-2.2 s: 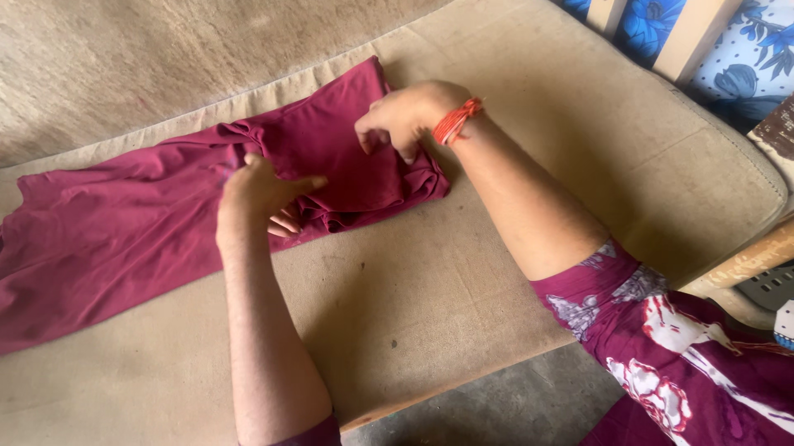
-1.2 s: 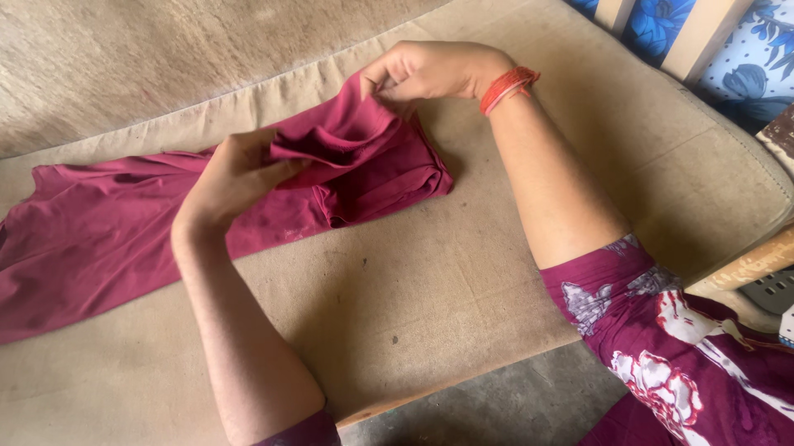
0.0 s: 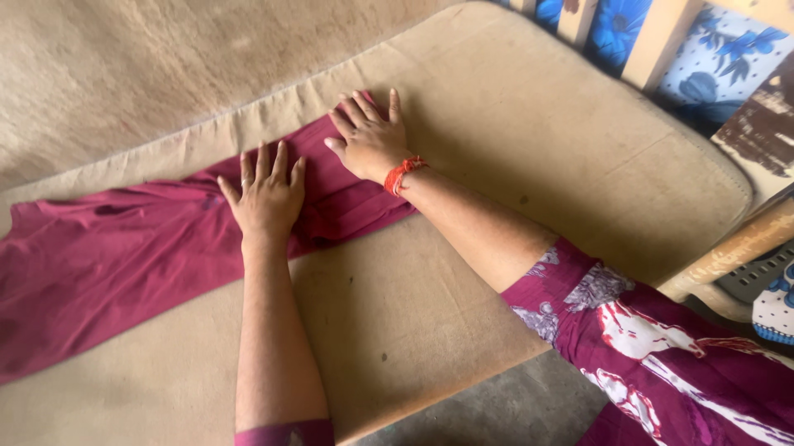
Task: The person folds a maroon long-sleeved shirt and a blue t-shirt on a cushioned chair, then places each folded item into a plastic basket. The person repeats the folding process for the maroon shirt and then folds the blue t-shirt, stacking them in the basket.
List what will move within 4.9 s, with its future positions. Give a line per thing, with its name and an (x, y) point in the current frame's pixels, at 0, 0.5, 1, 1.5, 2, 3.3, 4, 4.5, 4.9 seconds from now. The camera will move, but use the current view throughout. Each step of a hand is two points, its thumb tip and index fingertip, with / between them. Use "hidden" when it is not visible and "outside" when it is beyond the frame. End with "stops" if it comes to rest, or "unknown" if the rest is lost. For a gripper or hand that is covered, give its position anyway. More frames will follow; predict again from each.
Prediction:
maroon long-sleeved shirt: (205, 235) (182, 248) (188, 244) (230, 217) (236, 222) (232, 225) (244, 198) (278, 200) (290, 201)
left hand: (302, 162)/(280, 140) (277, 170)/(261, 152) (129, 193)/(154, 187) (58, 222)/(67, 211) outside (30, 278)/outside (58, 203)/(61, 196) (159, 228)/(140, 208) (163, 236)/(97, 249)
right hand: (332, 141)/(336, 110) (308, 161)/(306, 135) (313, 161)/(308, 134) (128, 215)/(111, 187) (132, 204)/(118, 198) (125, 265)/(120, 238) (117, 150)/(129, 147) (155, 217)/(154, 191) (185, 225)/(190, 194)

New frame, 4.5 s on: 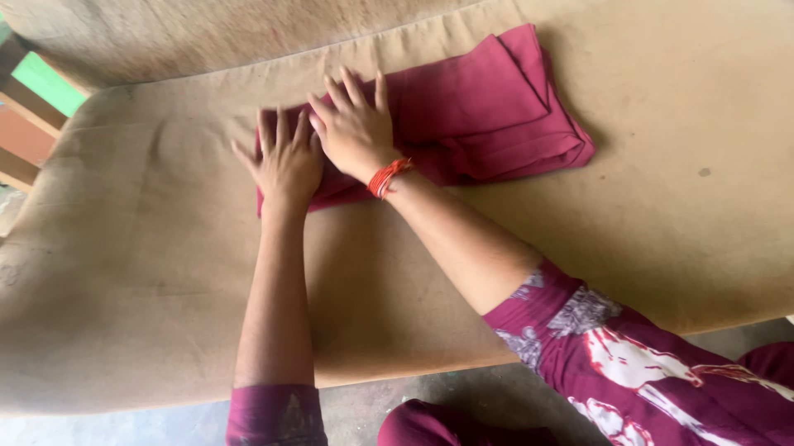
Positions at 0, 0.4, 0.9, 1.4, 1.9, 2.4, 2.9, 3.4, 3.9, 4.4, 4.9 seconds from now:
maroon long-sleeved shirt: (422, 124) (428, 128) (412, 132) (402, 143) (422, 149) (412, 140) (416, 146) (405, 139) (411, 137) (414, 147) outside
left hand: (313, 127)/(298, 104) (313, 136)/(254, 135) (259, 143)/(244, 149) (342, 33)/(335, 31) (395, 64)/(388, 61) (403, 120)/(382, 85) (384, 159)/(331, 141) (372, 143)/(303, 130) (388, 151)/(369, 129) (397, 166)/(365, 116) outside
right hand: (314, 115)/(314, 90) (333, 130)/(338, 100) (301, 133)/(309, 106) (380, 35)/(348, 55) (449, 54)/(466, 38) (402, 105)/(408, 79) (415, 108)/(430, 72) (441, 105)/(478, 89) (452, 118)/(452, 114) (464, 136)/(459, 89) outside

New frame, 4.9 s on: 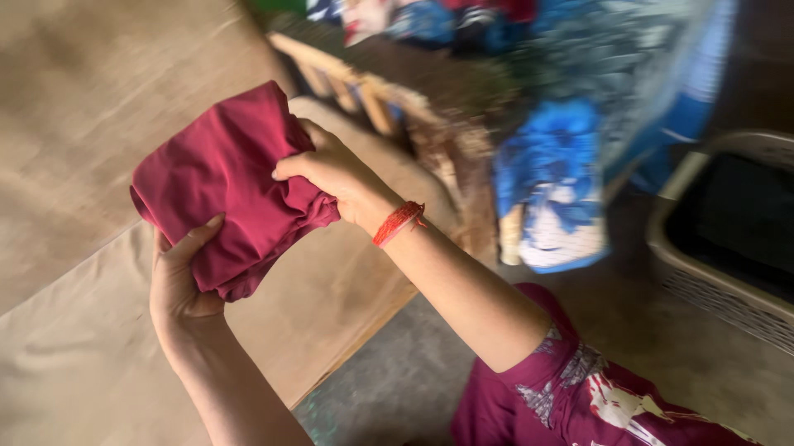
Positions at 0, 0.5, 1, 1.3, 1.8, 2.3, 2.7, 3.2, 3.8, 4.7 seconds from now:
maroon long-sleeved shirt: (233, 188) (474, 66) outside outside outside (782, 166) stops
red and cream floral garment: (366, 17) (366, 17) (366, 17) (366, 17) (366, 17) (366, 17) (366, 17) outside outside outside
left hand: (218, 222)/(188, 181) (453, 110)/(408, 41) (774, 106)/(754, 46) (737, 160)/(730, 112) (748, 194)/(753, 154) (706, 232)/(701, 200) (714, 80)/(746, 19) outside outside outside
right hand: (278, 172)/(271, 131) (531, 71)/outside outside outside (792, 184)/outside (721, 215)/(750, 197) (688, 82)/(746, 36) outside outside outside

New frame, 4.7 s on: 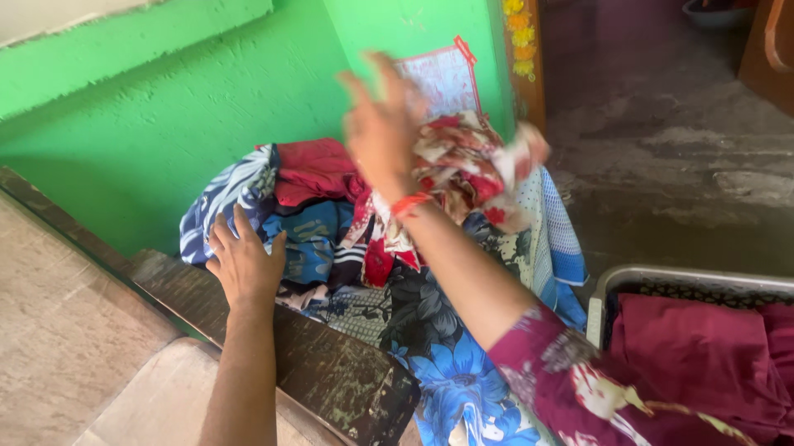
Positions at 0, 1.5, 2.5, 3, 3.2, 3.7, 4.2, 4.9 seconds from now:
blue t-shirt with striped sleeves: (310, 242) (321, 261) (306, 232) (118, 241) (38, 354) outside outside outside
left hand: (287, 239)/(236, 206) (303, 228)/(291, 231) (264, 201)/(242, 201) unknown
right hand: (363, 125)/(350, 88) (296, 212)/(304, 181) (277, 170)/(287, 176) (161, 241)/(176, 201) (96, 311)/(130, 279) outside outside outside

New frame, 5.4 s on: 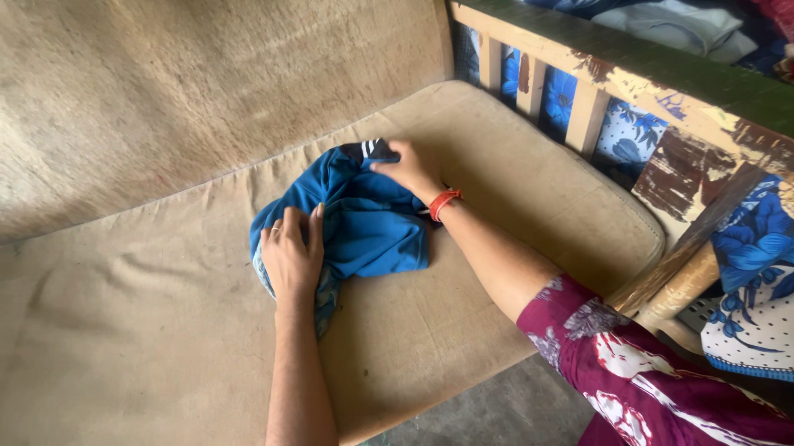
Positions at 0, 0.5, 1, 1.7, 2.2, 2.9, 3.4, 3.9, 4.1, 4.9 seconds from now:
blue t-shirt with striped sleeves: (351, 221) (297, 180) (277, 224) (293, 271) (300, 252) (264, 201) (252, 202) (293, 213) (302, 210) (302, 234)
left hand: (320, 204)/(306, 224) (217, 156)/(171, 136) (281, 353)/(297, 288) (235, 269)/(193, 253) (275, 247)/(240, 205) (281, 212)/(234, 194) (286, 222)/(291, 207) (279, 206)/(276, 215) (291, 208)/(271, 204) (301, 204)/(295, 218)
right hand: (371, 163)/(385, 144) (420, 36)/(416, 22) (522, 70)/(521, 52) (291, 163)/(314, 131) (299, 145)/(285, 126) (330, 121)/(333, 75) (380, 151)/(402, 131) (404, 74)/(417, 56) (372, 139)/(374, 110) (351, 163)/(351, 137)

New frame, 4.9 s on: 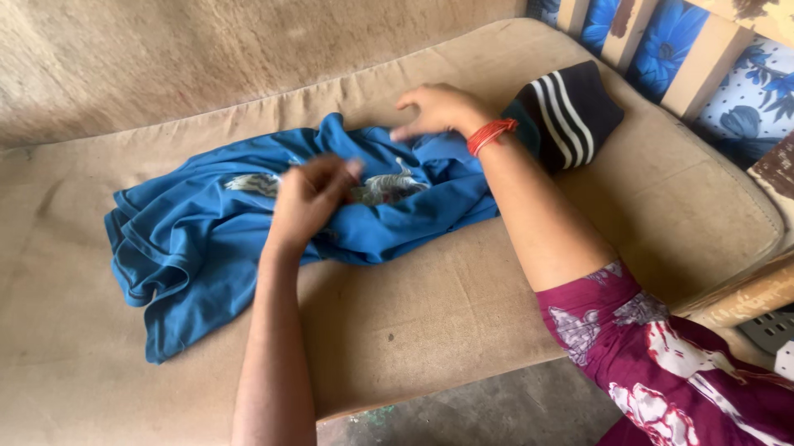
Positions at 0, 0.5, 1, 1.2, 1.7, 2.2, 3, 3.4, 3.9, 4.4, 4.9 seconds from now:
blue t-shirt with striped sleeves: (341, 204) (342, 198) (353, 202) (338, 217) (309, 201) outside (259, 225) (270, 195) (224, 227) (252, 248) (270, 230)
left hand: (346, 171)/(337, 186) (230, 199)/(199, 166) (196, 188)/(199, 179) (209, 188)/(196, 186) (103, 196)/(104, 197) outside (104, 257)/(67, 258) (106, 291)/(59, 315) (13, 339)/outside (68, 300)/(7, 344) (38, 298)/outside
right hand: (399, 132)/(400, 103) (441, 43)/(450, 24) (349, 165)/(324, 132) (298, 182)/(291, 143) (323, 96)/(323, 105) outside (211, 229)/(216, 191) (245, 299)/(235, 244) (167, 342)/(169, 333) (125, 198)/(125, 152) (120, 206)/(111, 183)

